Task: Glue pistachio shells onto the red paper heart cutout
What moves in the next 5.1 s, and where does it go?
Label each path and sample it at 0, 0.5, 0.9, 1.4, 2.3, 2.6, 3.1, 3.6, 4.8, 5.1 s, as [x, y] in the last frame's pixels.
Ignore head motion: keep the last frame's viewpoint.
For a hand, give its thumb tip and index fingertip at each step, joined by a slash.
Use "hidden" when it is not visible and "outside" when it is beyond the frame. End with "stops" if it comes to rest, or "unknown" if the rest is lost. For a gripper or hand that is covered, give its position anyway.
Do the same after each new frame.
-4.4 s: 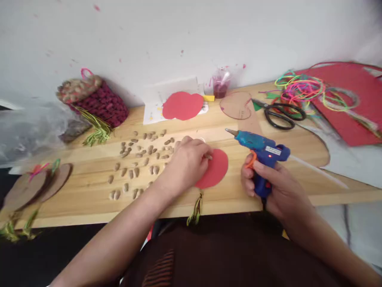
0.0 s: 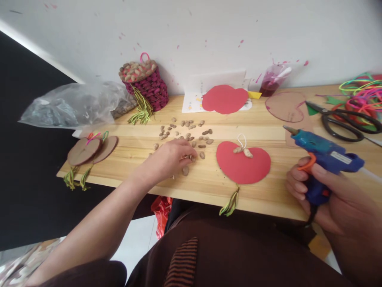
blue hot glue gun: [325, 158] [326, 158] [327, 158] [327, 158] [328, 160] [331, 159] [337, 160] [337, 160] [330, 159] [334, 160]
pistachio shell: hidden hidden hidden hidden [191, 159] [205, 163] hidden hidden [245, 160] [245, 160]
left hand: [192, 158]/[197, 159] [191, 158]/[196, 158] [194, 158]/[198, 161] [190, 157]/[192, 156] [191, 159]/[196, 160] [204, 161]/[210, 157] [241, 160]/[252, 157] [244, 160]/[252, 159] [182, 162]/[189, 159] [221, 160]/[231, 157]
right hand: [304, 168]/[302, 165] [309, 166]/[303, 166] [308, 166]/[302, 166] [308, 167]/[303, 167] [309, 166]/[303, 166] [312, 166]/[305, 165] [316, 166]/[309, 166] [316, 167]/[309, 166] [308, 167]/[302, 166] [314, 166]/[306, 165]

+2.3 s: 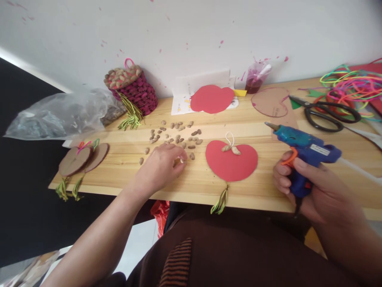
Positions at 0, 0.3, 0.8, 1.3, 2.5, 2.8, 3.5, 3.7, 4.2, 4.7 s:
pistachio shell: [181, 161] [194, 164] hidden hidden [233, 158] stops
pistachio shell: hidden hidden hidden hidden hidden [211, 158] [218, 157] [221, 156] [225, 155] [225, 155]
left hand: [181, 160]/[186, 161] [193, 162]/[197, 158] [229, 158]/[239, 155] [231, 158]/[239, 156] [171, 164]/[178, 161] [208, 160]/[217, 156] [224, 155]/[239, 155] [225, 154]/[237, 155] [184, 157]/[186, 156] [167, 152]/[173, 147]

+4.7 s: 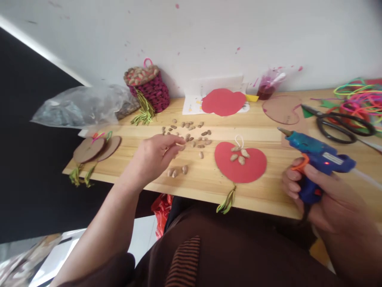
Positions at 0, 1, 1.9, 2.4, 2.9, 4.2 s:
blue hot glue gun: [320, 159] [311, 159] [324, 159] [325, 160] [320, 159] [323, 159]
pistachio shell: [175, 173] [172, 172] hidden hidden [240, 168] [240, 168]
left hand: [179, 148]/[184, 144] [174, 173]/[180, 172] [240, 166]/[247, 165] [241, 168]/[248, 168] [172, 162]/[177, 157] [232, 165]/[252, 158]
right hand: [298, 166]/[296, 166] [293, 164]/[294, 165] [305, 166]/[300, 166] [306, 166]/[301, 166] [297, 166]/[295, 166] [303, 166]/[298, 165]

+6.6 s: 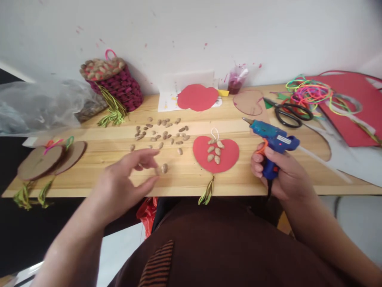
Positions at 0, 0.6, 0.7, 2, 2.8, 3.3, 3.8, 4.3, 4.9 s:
pistachio shell: [158, 171] hidden hidden [217, 167] stops
pistachio shell: hidden hidden hidden [126, 173] [191, 168] hidden hidden hidden [212, 167]
left hand: [155, 174]/[156, 153] [214, 166]/[227, 154] [215, 166]/[227, 153] [126, 174]/[129, 159] [186, 171]/[201, 154] [211, 166]/[225, 156] [210, 169]/[223, 160] [212, 168]/[224, 162] [206, 167]/[216, 159]

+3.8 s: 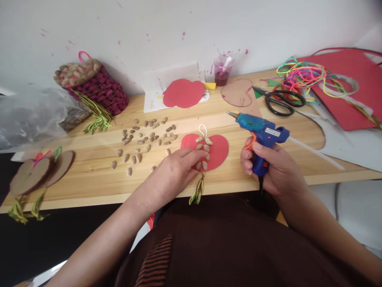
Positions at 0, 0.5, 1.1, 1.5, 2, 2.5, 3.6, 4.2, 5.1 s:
left hand: [197, 168]/[210, 158] [199, 167]/[211, 160] [193, 167]/[203, 157] [192, 154]/[201, 149] [193, 156]/[202, 154] [182, 148]/[194, 140] [188, 175]/[198, 164] [165, 206]/[175, 198] [143, 173]/[148, 162]

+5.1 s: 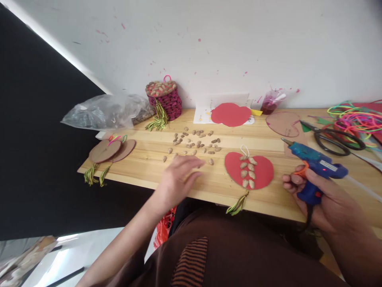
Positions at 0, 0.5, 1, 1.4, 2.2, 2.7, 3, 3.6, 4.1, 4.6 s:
left hand: [198, 172]/[203, 163] [176, 167]/[170, 148] [184, 166]/[181, 151] [170, 159]/[172, 151] [167, 146]/[172, 141] [181, 139]/[187, 135] [180, 132]/[186, 129] [197, 132]/[204, 133] [208, 135]/[217, 140] [211, 143]/[222, 148]

